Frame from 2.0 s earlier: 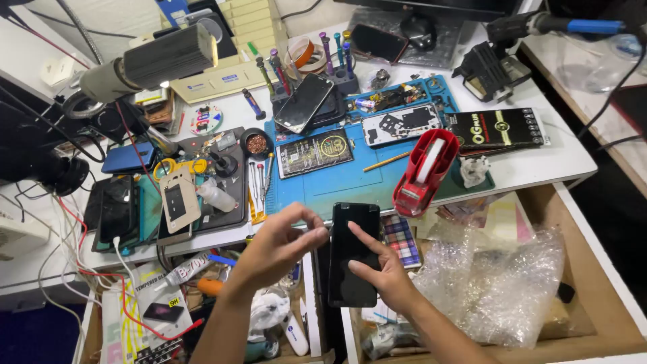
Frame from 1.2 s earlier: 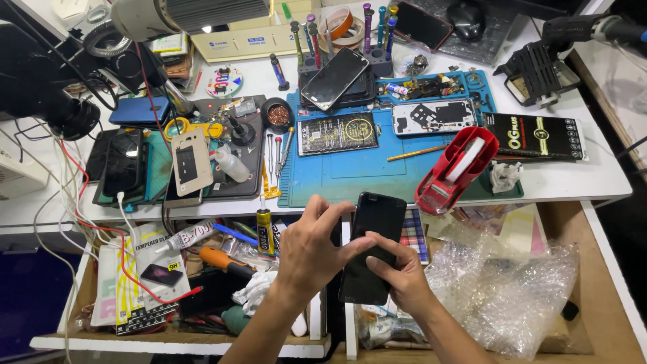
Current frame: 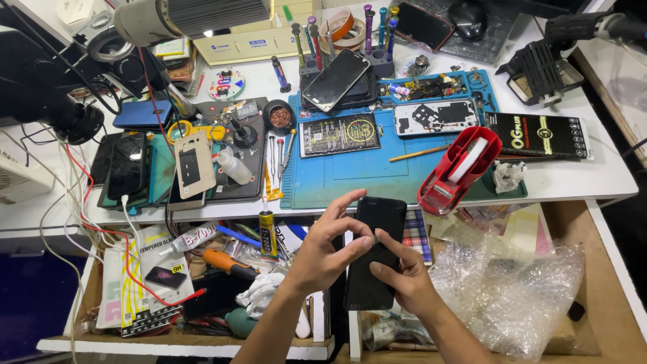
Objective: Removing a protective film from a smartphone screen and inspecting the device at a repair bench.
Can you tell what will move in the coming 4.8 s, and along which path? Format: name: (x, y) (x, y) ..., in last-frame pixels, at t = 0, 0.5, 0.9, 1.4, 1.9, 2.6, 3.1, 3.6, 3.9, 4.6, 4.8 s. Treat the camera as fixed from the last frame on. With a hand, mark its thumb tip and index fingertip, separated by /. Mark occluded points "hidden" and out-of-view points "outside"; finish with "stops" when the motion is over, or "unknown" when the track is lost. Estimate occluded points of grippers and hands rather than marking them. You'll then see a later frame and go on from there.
black smartphone: (374, 253) (372, 253) (370, 255) (369, 257) (370, 257) (370, 257) (370, 261) (369, 274) (366, 284) (369, 299) (366, 298)
small piece of clear tape: hidden (330, 230) (345, 223) (347, 225) (349, 225) (349, 224) (346, 226) (346, 236) (341, 247) hidden hidden
left hand: (370, 239)/(370, 243) (319, 235)/(324, 235) (344, 221)/(337, 229) (351, 226)/(339, 227) (352, 227)/(340, 227) (352, 224)/(337, 230) (339, 224)/(339, 230) (339, 233)/(339, 238) (337, 244)/(335, 249) (344, 268)/(336, 263) (354, 261)/(346, 255)
right hand: (375, 268)/(378, 232) (367, 269)/(362, 244) (363, 271)/(357, 252) (363, 274)/(356, 256) (363, 274)/(355, 260) (362, 273)/(354, 261) (366, 276)/(361, 263) (371, 288)/(367, 238) (370, 296)/(360, 248) (380, 318)/(355, 266) (378, 313)/(353, 262)

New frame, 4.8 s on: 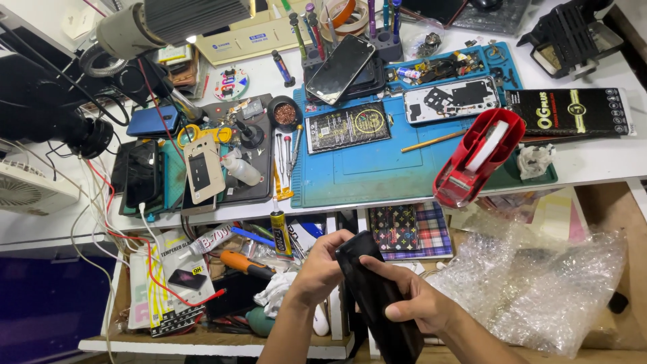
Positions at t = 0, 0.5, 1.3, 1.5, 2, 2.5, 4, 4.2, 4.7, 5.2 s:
black smartphone: (379, 297) (367, 311) (390, 229) (481, 241) (543, 264) (560, 264) (541, 310) (560, 318) (538, 327) (594, 330)
left hand: (365, 259)/(356, 253) (343, 298)/(366, 237) (383, 259)/(332, 215) (448, 285)/(400, 201) (474, 174)/(464, 186) (466, 176)/(454, 189) (504, 254)/(491, 259) (502, 259)/(493, 261) (504, 260)/(499, 257) (485, 249)/(517, 241)
right hand: (391, 313)/(364, 260) (373, 328)/(342, 311) (397, 262)/(405, 216) (477, 255)/(496, 224) (548, 273)/(566, 238) (567, 273)/(582, 236) (551, 315)/(541, 257) (569, 324)/(556, 265) (557, 335)/(544, 275) (599, 335)/(577, 280)

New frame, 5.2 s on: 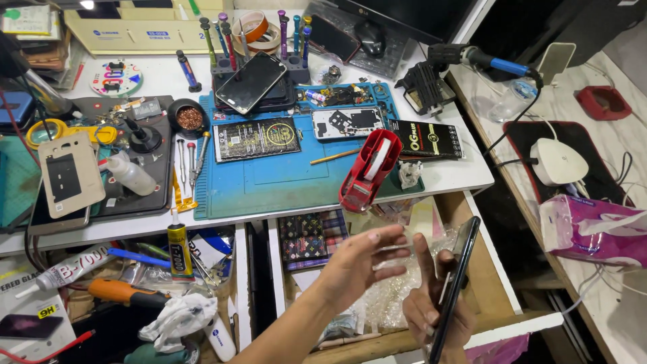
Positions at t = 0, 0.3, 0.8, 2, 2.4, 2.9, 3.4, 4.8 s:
black smartphone: (455, 289) (454, 290) (437, 244) (433, 242) (433, 248) (406, 280) (405, 281) (497, 362)
left hand: (383, 238)/(403, 231) (407, 243)/(418, 240) (376, 262)/(376, 269) (392, 270)/(382, 273) (383, 274)/(384, 278) (377, 324)/(370, 306) (396, 324)/(372, 315) (422, 355)/(436, 357)
right hand: (458, 292)/(443, 254) (456, 292)/(444, 256) (439, 252)/(449, 223) (435, 249)/(444, 216) (439, 259)/(445, 227) (415, 282)/(403, 254) (415, 282)/(402, 258) outside

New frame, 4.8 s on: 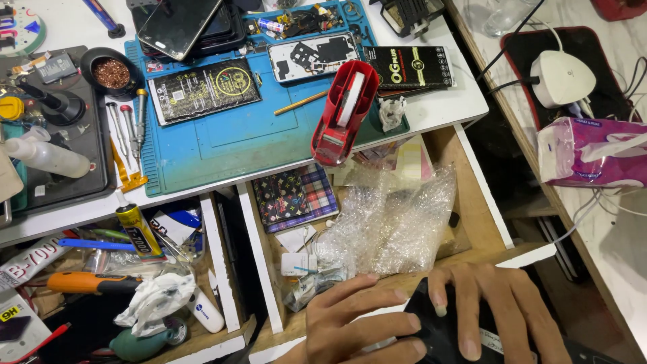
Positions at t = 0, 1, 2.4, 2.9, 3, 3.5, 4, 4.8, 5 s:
black smartphone: (490, 342) (510, 333) (516, 331) (510, 332) (511, 332) (505, 332) (505, 341) (498, 335) (490, 325)
left hand: (402, 349)/(420, 348) (418, 351)/(412, 337) (436, 339)/(443, 352) (434, 346)/(440, 345) (436, 346)/(445, 345) (449, 331)/(441, 344) (410, 344)/(435, 340) (428, 341)/(449, 345) (428, 329)/(446, 329)
right hand: (550, 354)/outside (553, 351)/(566, 362) (526, 328)/(544, 338) (525, 333)/(540, 340) (522, 335)/(537, 342) (504, 338)/(516, 348) (511, 362)/outside (513, 349)/(511, 355) (485, 342)/(485, 346)

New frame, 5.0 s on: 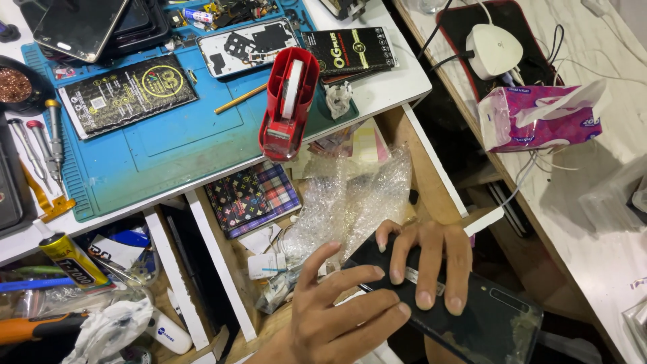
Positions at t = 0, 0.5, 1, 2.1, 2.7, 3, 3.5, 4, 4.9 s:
black smartphone: (443, 301) (434, 288) (433, 285) (425, 259) (371, 205) (375, 199) (372, 198) (368, 197) (366, 233)
small piece of clear tape: hidden hidden hidden hidden hidden hidden hidden (270, 145) (321, 207)
left hand: (382, 318)/(402, 314) (413, 308)/(425, 304) (422, 308)/(439, 313) (437, 280)/(433, 276) (280, 120)/(280, 141) (279, 115)/(276, 134) (275, 134)/(273, 155) (273, 143)/(277, 155) (322, 207)/(317, 215)
right hand: (442, 317)/(442, 322) (446, 286)/(448, 288) (438, 284)/(443, 286) (400, 233)/(402, 234) (376, 202)/(376, 181) (381, 198)/(381, 175) (376, 197)/(376, 177) (374, 193)/(362, 176) (369, 227)/(353, 178)

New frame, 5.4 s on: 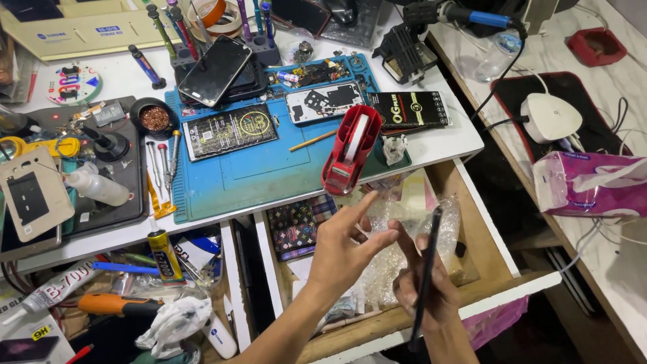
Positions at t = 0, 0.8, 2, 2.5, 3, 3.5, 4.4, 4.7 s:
black smartphone: (426, 278) (424, 249) (409, 242) (409, 242) (410, 242) (410, 240) (409, 244) (408, 245)
small piece of clear tape: (369, 225) (359, 215) (383, 240) (381, 242) (376, 238) (383, 238) stops
left hand: (395, 235)/(376, 190) (353, 214)/(358, 214) (379, 239)/(378, 242) (383, 243)/(375, 244) (374, 235)/(375, 242) (376, 245)/(378, 243) (386, 240)/(380, 240) (385, 239)/(378, 241)
right hand: (433, 270)/(420, 250) (424, 249)/(427, 202) (411, 247)/(418, 213) (410, 248)/(415, 217) (411, 246)/(418, 214) (411, 244)/(420, 211) (411, 250)/(417, 217) (409, 252)/(416, 219)

